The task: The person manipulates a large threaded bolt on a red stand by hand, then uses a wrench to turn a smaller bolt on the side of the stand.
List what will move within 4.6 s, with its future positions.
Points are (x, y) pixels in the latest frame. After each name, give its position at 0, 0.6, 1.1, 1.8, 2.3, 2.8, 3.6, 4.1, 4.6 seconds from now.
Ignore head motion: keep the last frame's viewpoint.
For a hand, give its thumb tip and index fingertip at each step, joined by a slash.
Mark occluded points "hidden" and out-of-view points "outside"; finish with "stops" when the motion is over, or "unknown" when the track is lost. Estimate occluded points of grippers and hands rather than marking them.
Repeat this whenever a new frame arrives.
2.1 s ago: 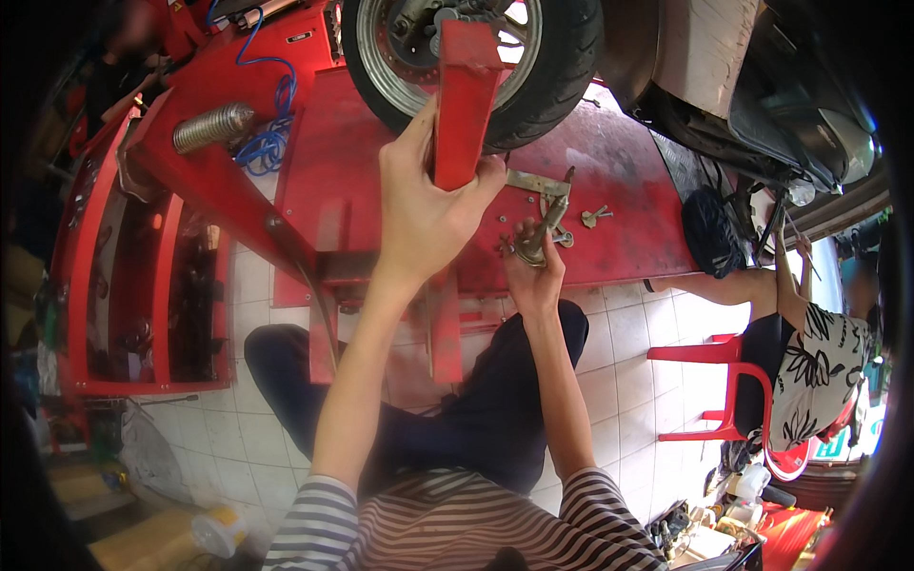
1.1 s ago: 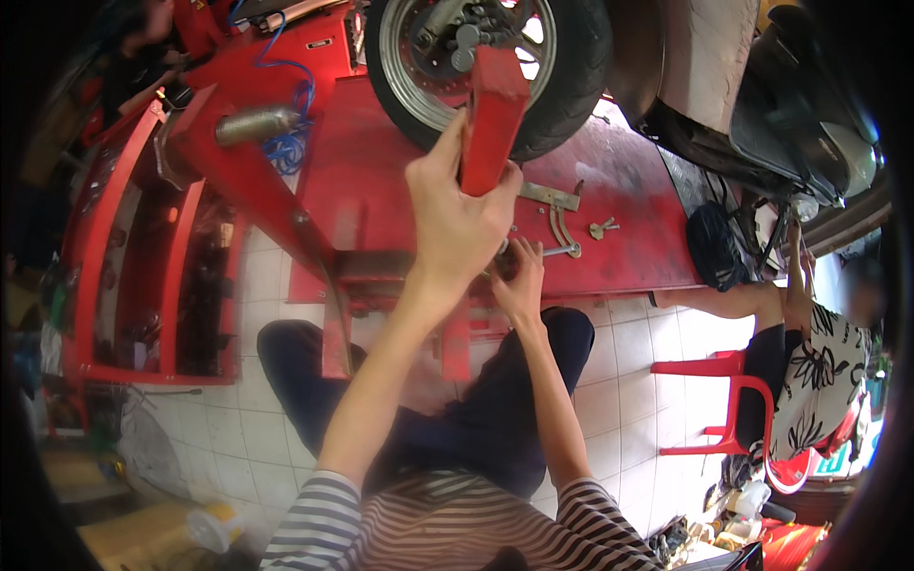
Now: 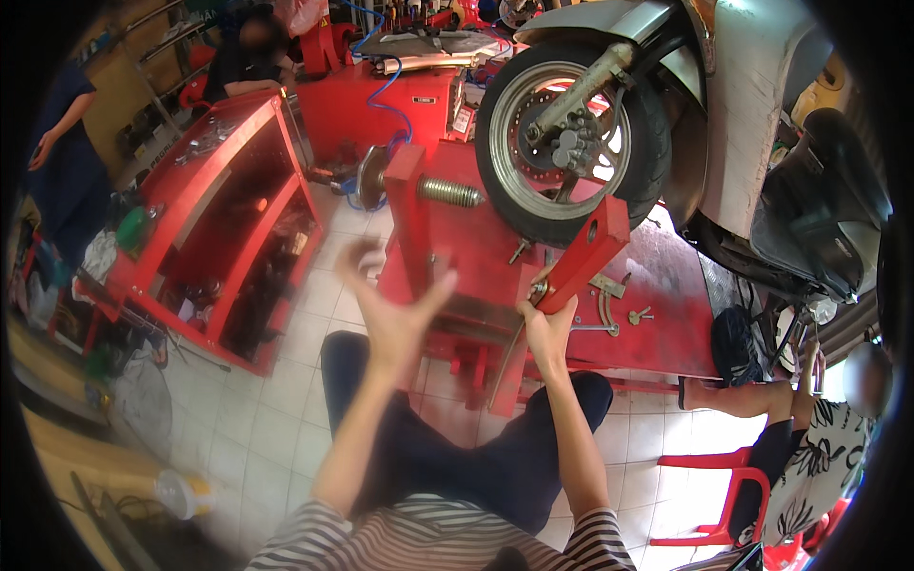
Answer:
large threaded bolt with handwheel: (421, 187) (421, 187) (421, 187) (473, 252) (470, 286) (462, 277) (458, 270) (450, 254) (455, 266)
left hand: (445, 275)/(368, 237) (487, 287)/(476, 285) (494, 295)/(475, 254) (423, 280)/(421, 209) (400, 248)/(412, 248) (386, 299)/(410, 232) (402, 350)/(359, 218) (387, 322)/(369, 234) (380, 312)/(366, 232)
right hand: (525, 303)/(536, 287) (550, 323)/(574, 305) (603, 250)/(626, 270) (595, 306)/(648, 304) (423, 312)/(441, 273) (419, 302)/(432, 268) (417, 301)/(432, 271) (413, 285)/(431, 251) (418, 296)/(434, 264)

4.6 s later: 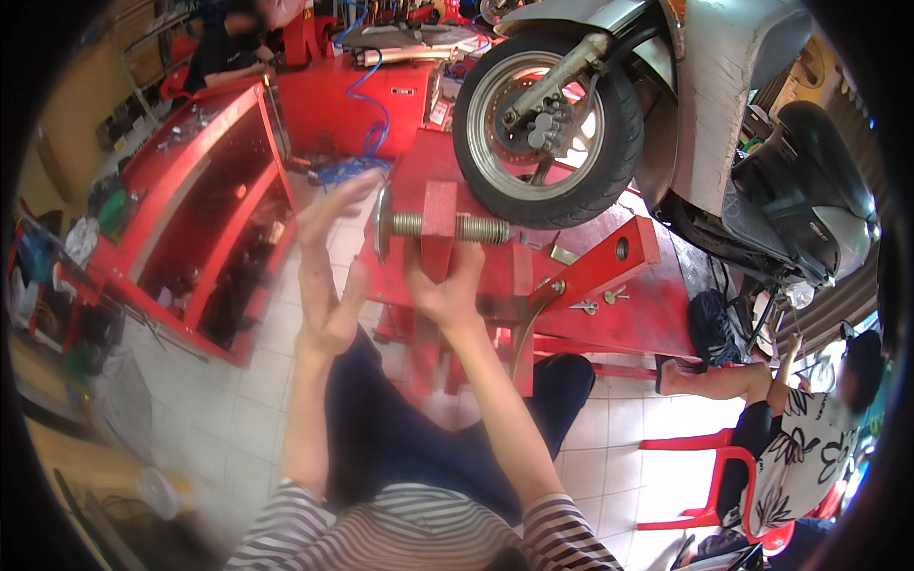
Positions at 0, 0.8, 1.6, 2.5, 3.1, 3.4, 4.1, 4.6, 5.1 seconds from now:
large threaded bolt with handwheel: (436, 226) (405, 248) (440, 208) (422, 203) (434, 191) (430, 196) (432, 196) (430, 200) (426, 203)
left hand: (364, 262)/(353, 186) (330, 260)/(344, 199) (398, 239)/(379, 162) (391, 268)/(358, 193) (386, 214)/(376, 147) (369, 237)/(355, 176) (329, 210)/(359, 174) (376, 224)/(368, 154) (388, 238)/(379, 162)
right hand: (398, 262)/(414, 230) (383, 283)/(405, 244) (399, 240)/(419, 209) (397, 237)/(413, 204) (408, 229)/(422, 197) (404, 233)/(417, 200) (408, 227)/(422, 200) (408, 235)/(421, 207) (408, 235)/(422, 211)

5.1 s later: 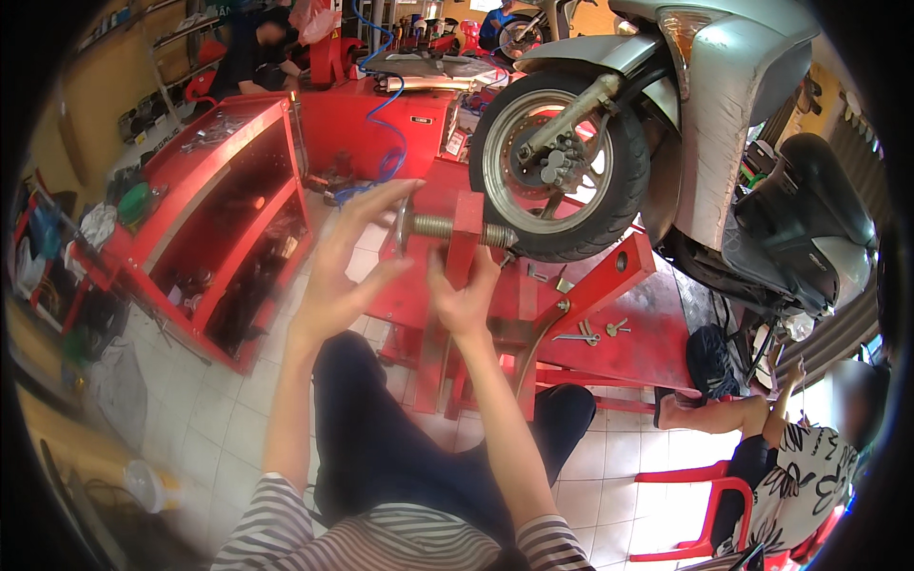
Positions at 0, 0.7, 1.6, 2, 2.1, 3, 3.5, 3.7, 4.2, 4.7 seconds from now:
large threaded bolt with handwheel: (448, 228) (445, 227) (443, 235) (440, 243) (438, 242) (438, 238) (439, 254) (430, 248) (435, 242) (432, 251)
left hand: (412, 258)/(408, 188) (387, 223)/(397, 190) (381, 265)/(401, 215) (383, 213)/(406, 214) (377, 224)/(401, 196) (399, 267)/(400, 197) (393, 286)/(397, 219) (389, 261)/(382, 197) (404, 279)/(387, 204) (389, 281)/(388, 209)
right hand: (426, 259)/(440, 237) (427, 250)/(439, 249) (423, 267)/(436, 248) (422, 271)/(435, 253) (421, 270)/(433, 252) (425, 269)/(436, 248) (421, 281)/(432, 262) (420, 278)/(432, 261) (419, 274)/(431, 254) (421, 279)/(436, 262)

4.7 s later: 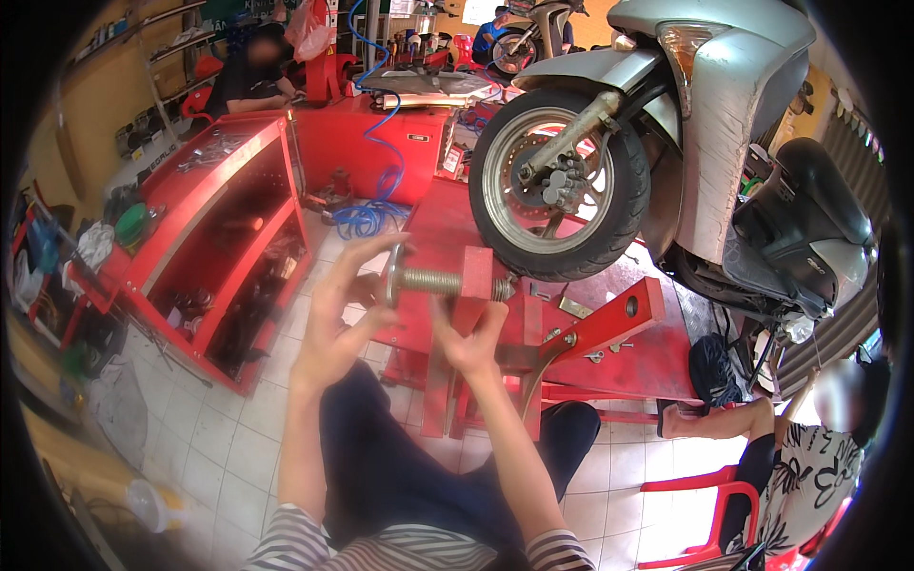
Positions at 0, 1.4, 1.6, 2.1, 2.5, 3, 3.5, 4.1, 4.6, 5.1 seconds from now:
large threaded bolt with handwheel: (441, 283) (426, 313) (426, 308) (419, 317) stops
left hand: (399, 314)/(395, 241) (352, 316)/(371, 258) (377, 336)/(375, 257) (365, 318)/(374, 251) (352, 310)/(360, 256) (369, 319)/(353, 259) (373, 333)/(357, 254) (377, 343)/(361, 259) (380, 326)/(370, 267) (344, 312)/(363, 256)
right hand: (427, 307)/(442, 290) (428, 335)/(449, 302) (424, 338)/(446, 305) (418, 345)/(438, 317) (414, 342)/(434, 302) (413, 335)/(438, 296) (415, 342)/(437, 301) (419, 336)/(436, 310) (417, 341)/(442, 313) (425, 337)/(446, 312)

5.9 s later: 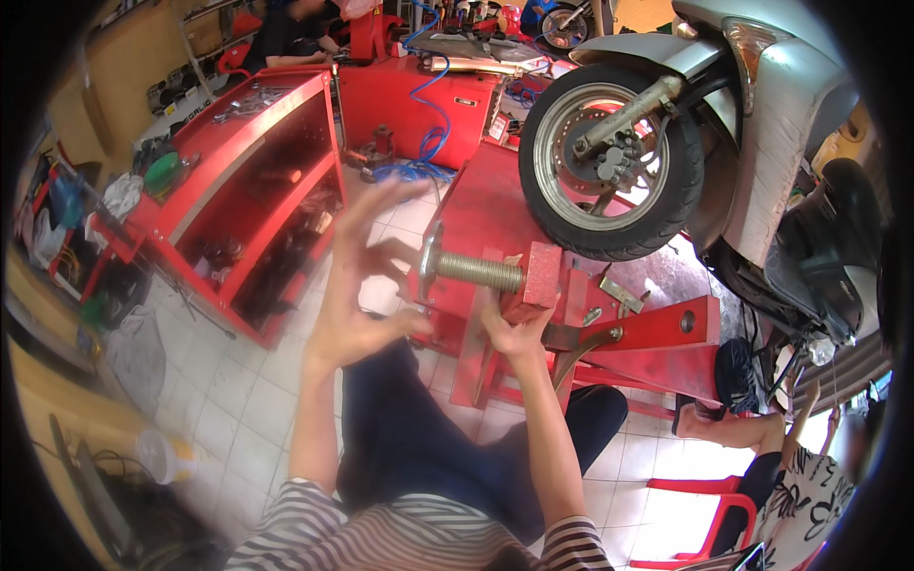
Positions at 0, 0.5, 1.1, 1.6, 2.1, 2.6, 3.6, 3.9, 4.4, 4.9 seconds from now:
left hand: (438, 286)/(420, 199) (435, 301)/(426, 228) (435, 295)/(442, 221) (425, 277)/(422, 215) (458, 321)/(433, 211) (447, 331)/(435, 218) (441, 292)/(433, 217) (446, 305)/(438, 235) (463, 321)/(448, 223) (467, 326)/(443, 222)

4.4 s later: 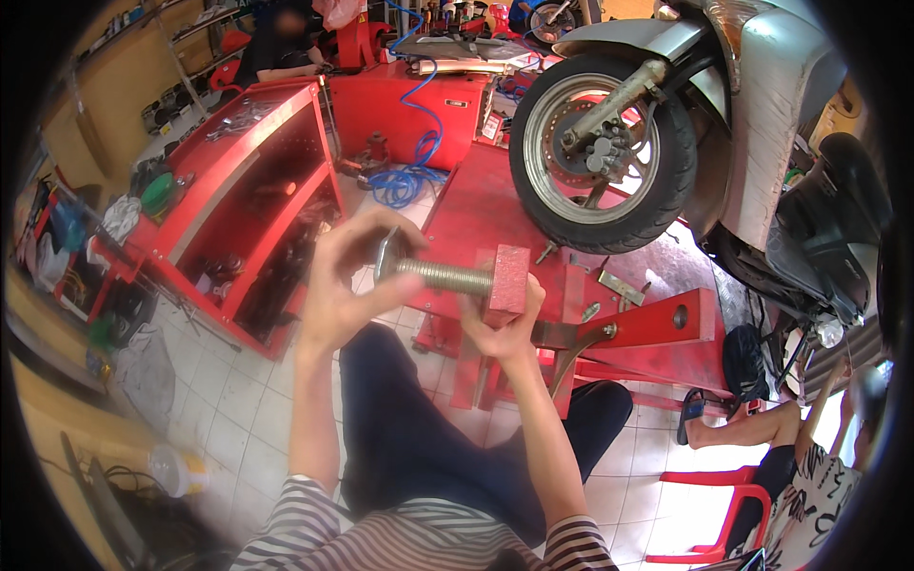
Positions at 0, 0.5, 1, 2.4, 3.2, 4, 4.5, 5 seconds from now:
large threaded bolt with handwheel: (441, 277) (436, 266) (425, 270) (428, 268) (432, 274) (441, 277) (423, 272) (420, 273)
left hand: (437, 325)/(418, 228) (438, 330)/(413, 227) (441, 341)/(414, 217) (412, 275)/(404, 223) (400, 236)/(410, 246) (405, 249)/(408, 252) (414, 277)/(418, 239) (426, 280)/(408, 240)

